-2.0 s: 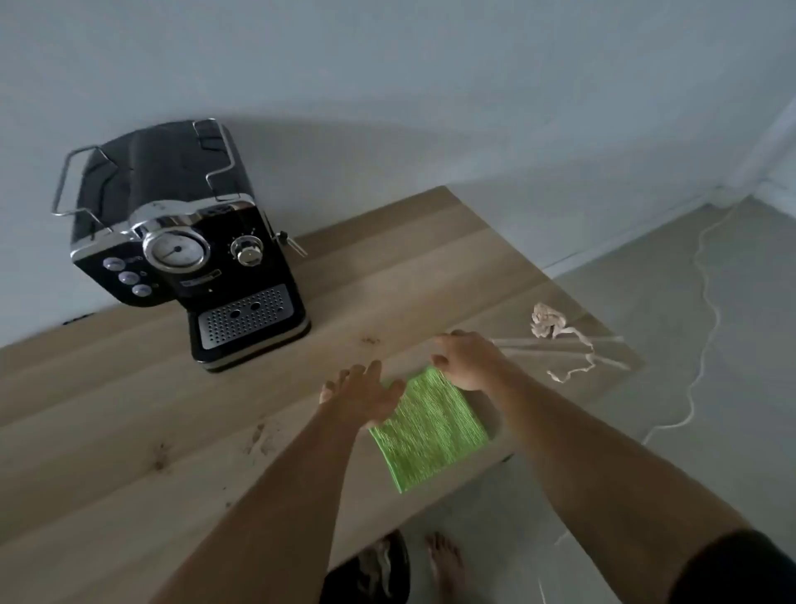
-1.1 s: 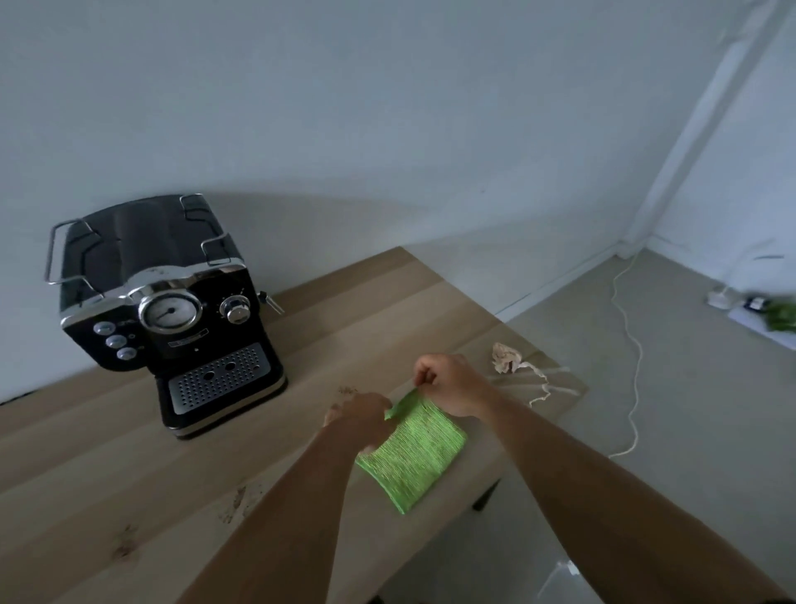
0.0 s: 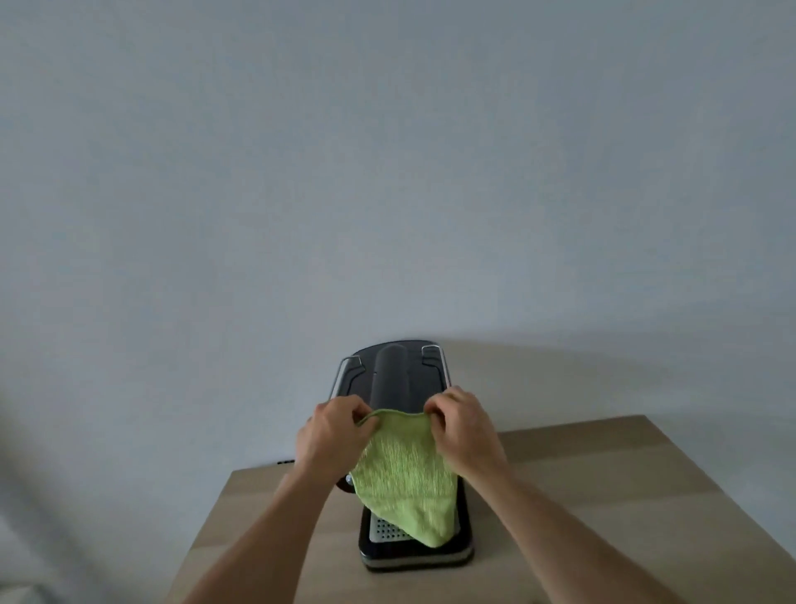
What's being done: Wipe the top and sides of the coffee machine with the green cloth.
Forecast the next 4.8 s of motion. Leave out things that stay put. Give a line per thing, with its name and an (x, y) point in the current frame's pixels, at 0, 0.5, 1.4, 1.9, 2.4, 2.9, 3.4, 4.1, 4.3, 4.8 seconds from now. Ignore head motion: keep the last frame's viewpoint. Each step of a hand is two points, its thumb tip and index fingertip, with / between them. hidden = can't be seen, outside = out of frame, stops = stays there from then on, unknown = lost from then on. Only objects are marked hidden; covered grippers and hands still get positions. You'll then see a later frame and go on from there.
green cloth: (405, 473) (367, 482) (360, 440) (366, 438) (381, 424) (384, 420) (375, 421) (391, 428) (386, 423) (399, 433)
left hand: (376, 414)/(371, 419) (376, 403)/(370, 408) (341, 414)/(346, 361) (339, 410)/(346, 357) (339, 417)/(353, 350) (335, 420)/(349, 349) stops
right hand: (435, 412)/(425, 416) (382, 458)/(373, 426) (360, 427)/(365, 397) (360, 411)/(365, 379) (368, 380)/(370, 359) (369, 381)/(374, 358) (353, 383)/(349, 364) (372, 397)/(365, 377) (359, 393)/(354, 375) (387, 387)/(404, 364)

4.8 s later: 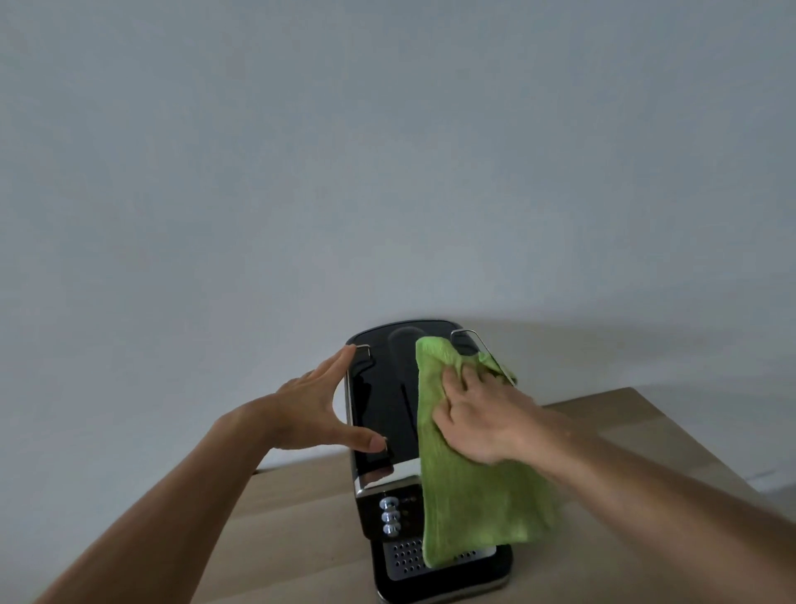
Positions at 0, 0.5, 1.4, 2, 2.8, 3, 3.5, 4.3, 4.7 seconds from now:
green cloth: (479, 468) (431, 405) (430, 374) (424, 375) (471, 378) (477, 377) (463, 380) (446, 391) (429, 383)
right hand: (436, 395)/(444, 357) (382, 349)/(367, 338) (384, 336)/(348, 347) (368, 337)/(334, 347) (438, 327)/(453, 330) (450, 333)/(454, 334) (413, 332)/(402, 321) (391, 348)/(373, 332) (377, 343)/(350, 334)

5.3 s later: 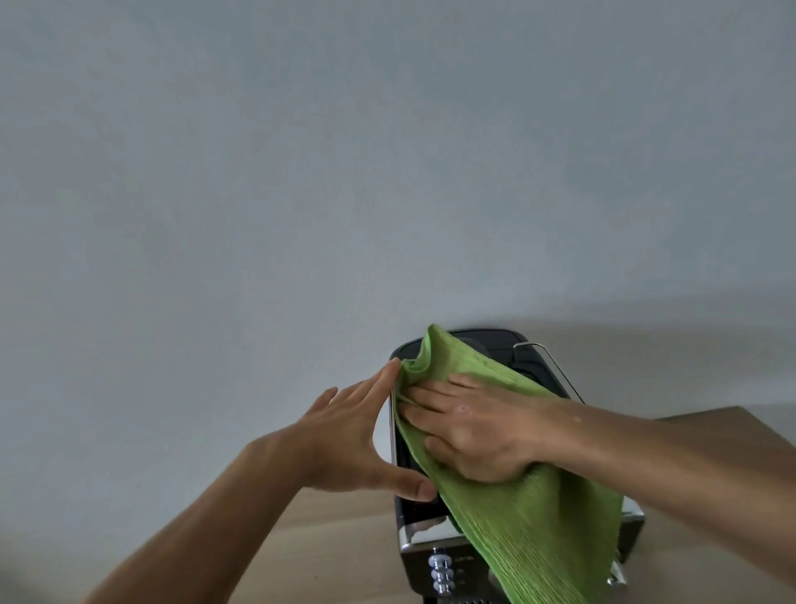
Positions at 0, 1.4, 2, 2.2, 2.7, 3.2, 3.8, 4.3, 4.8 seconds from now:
green cloth: (516, 488) (533, 460) (523, 467) (549, 458) (544, 474) (533, 476) (517, 536) (489, 560) (525, 528)
left hand: (435, 496)/(402, 353) (433, 495)/(400, 354) (432, 496)/(400, 354) (433, 496)/(401, 355) (429, 498)/(403, 360) (420, 503)/(401, 360) (424, 498)/(403, 362) (423, 491)/(410, 363) (423, 503)/(409, 361)
right hand: (419, 438)/(394, 395) (442, 381)/(422, 377) (421, 430)/(377, 432) (495, 398)/(448, 408) (502, 424)/(449, 456) (458, 450)/(406, 480) (498, 536)/(442, 531) (417, 600)/(385, 536) (462, 480)/(471, 418)

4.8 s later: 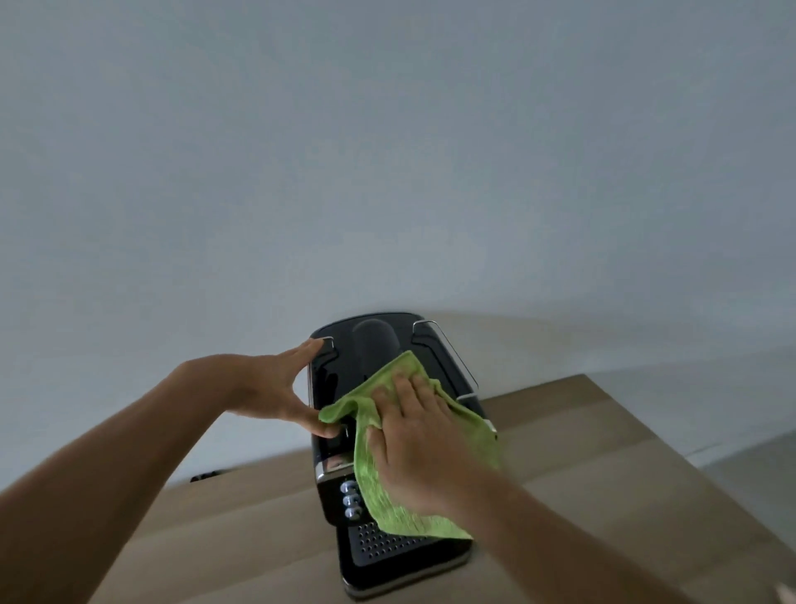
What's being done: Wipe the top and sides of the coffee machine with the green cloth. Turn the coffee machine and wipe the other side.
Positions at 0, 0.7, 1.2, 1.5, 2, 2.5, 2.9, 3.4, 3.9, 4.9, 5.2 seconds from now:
green cloth: (417, 448) (423, 470) (471, 516) (454, 451) (437, 476) (435, 453) (423, 437) (432, 392) (432, 445) outside outside
left hand: (338, 438)/(327, 335) (336, 432)/(321, 336) (338, 433)/(323, 337) (337, 430)/(323, 336) (338, 431)/(324, 335) (337, 433)/(324, 337) (336, 436)/(325, 336) (338, 436)/(325, 337) (347, 436)/(327, 333) (375, 402)/(333, 351) (373, 401)/(331, 347)
right hand: (370, 416)/(378, 375) (412, 407)/(414, 398) (487, 432)/(472, 414) (440, 470)/(447, 433) (427, 385)/(432, 386) (382, 380)/(373, 347) (368, 359)/(365, 333) (413, 318)/(410, 313) (384, 357)/(360, 350) (521, 588)/(503, 546) outside/(499, 602)

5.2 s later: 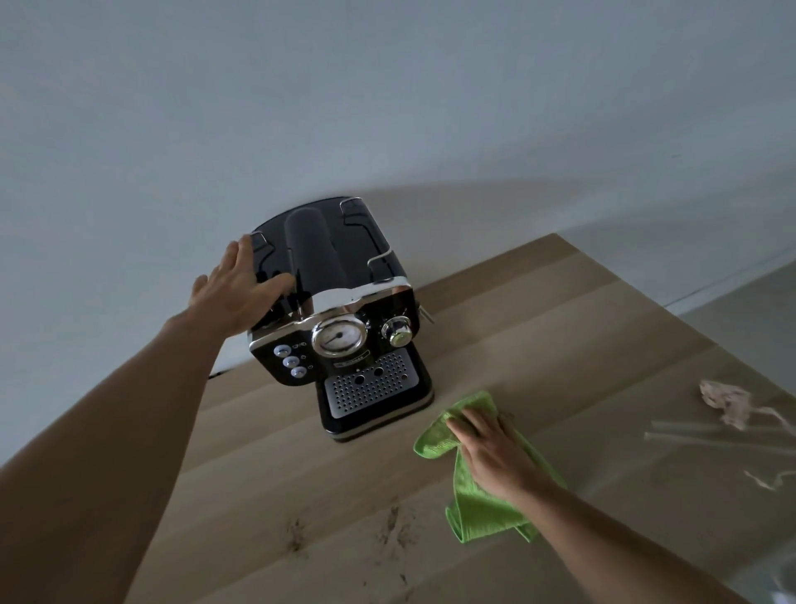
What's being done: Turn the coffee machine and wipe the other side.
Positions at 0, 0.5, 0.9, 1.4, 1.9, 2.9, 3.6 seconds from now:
green cloth: (479, 471) (463, 383) (463, 383) (463, 383) (463, 383) (463, 383) hidden
left hand: (292, 279)/(254, 240) (289, 275)/(244, 248) (270, 277)/(245, 276) (366, 265)/(286, 246) (347, 281)/(293, 249) (327, 258)/(300, 237) (340, 232)/(305, 228)
right hand: (466, 461)/(452, 426) (425, 297)/(421, 283) (376, 241)/(367, 223) (354, 210)/(346, 206) (361, 217)/(353, 198) (368, 214)/(373, 207) (370, 218)/(361, 201)

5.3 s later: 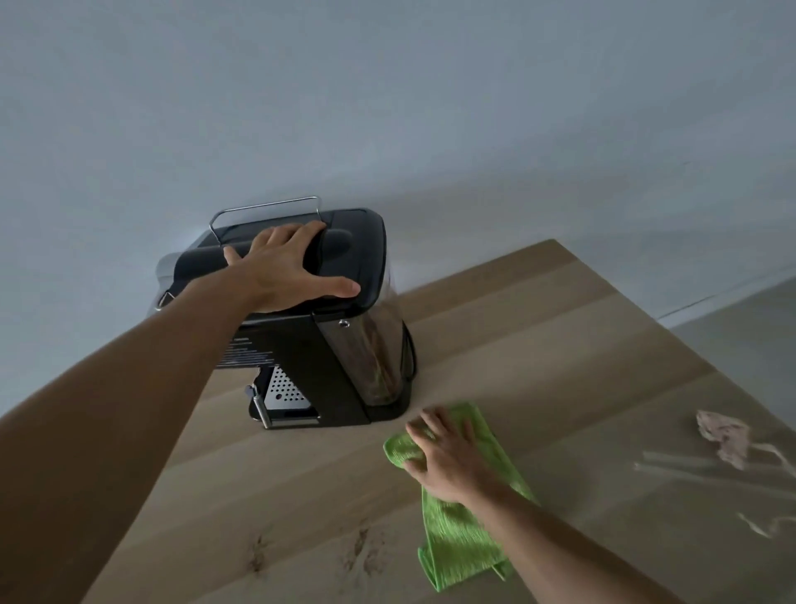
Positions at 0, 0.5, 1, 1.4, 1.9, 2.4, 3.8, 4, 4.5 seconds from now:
green cloth: (463, 498) (427, 494) (399, 362) (405, 331) (409, 319) (419, 398) (411, 408) (419, 393) (378, 385)
left hand: (354, 285)/(323, 220) (355, 324)/(326, 257) (352, 320)/(323, 251) (354, 319)/(325, 249) (353, 318)/(325, 250) (353, 317)/(325, 251) (361, 301)/(325, 243) (364, 298)/(324, 239) (366, 291)/(323, 237)
right hand: (405, 454)/(411, 417) (445, 396)/(436, 419) (387, 267)/(368, 256) (375, 243)/(360, 250) (371, 250)/(357, 251) (397, 317)/(381, 331) (395, 325)/(374, 321) (385, 321)/(372, 324) (387, 302)/(377, 282)

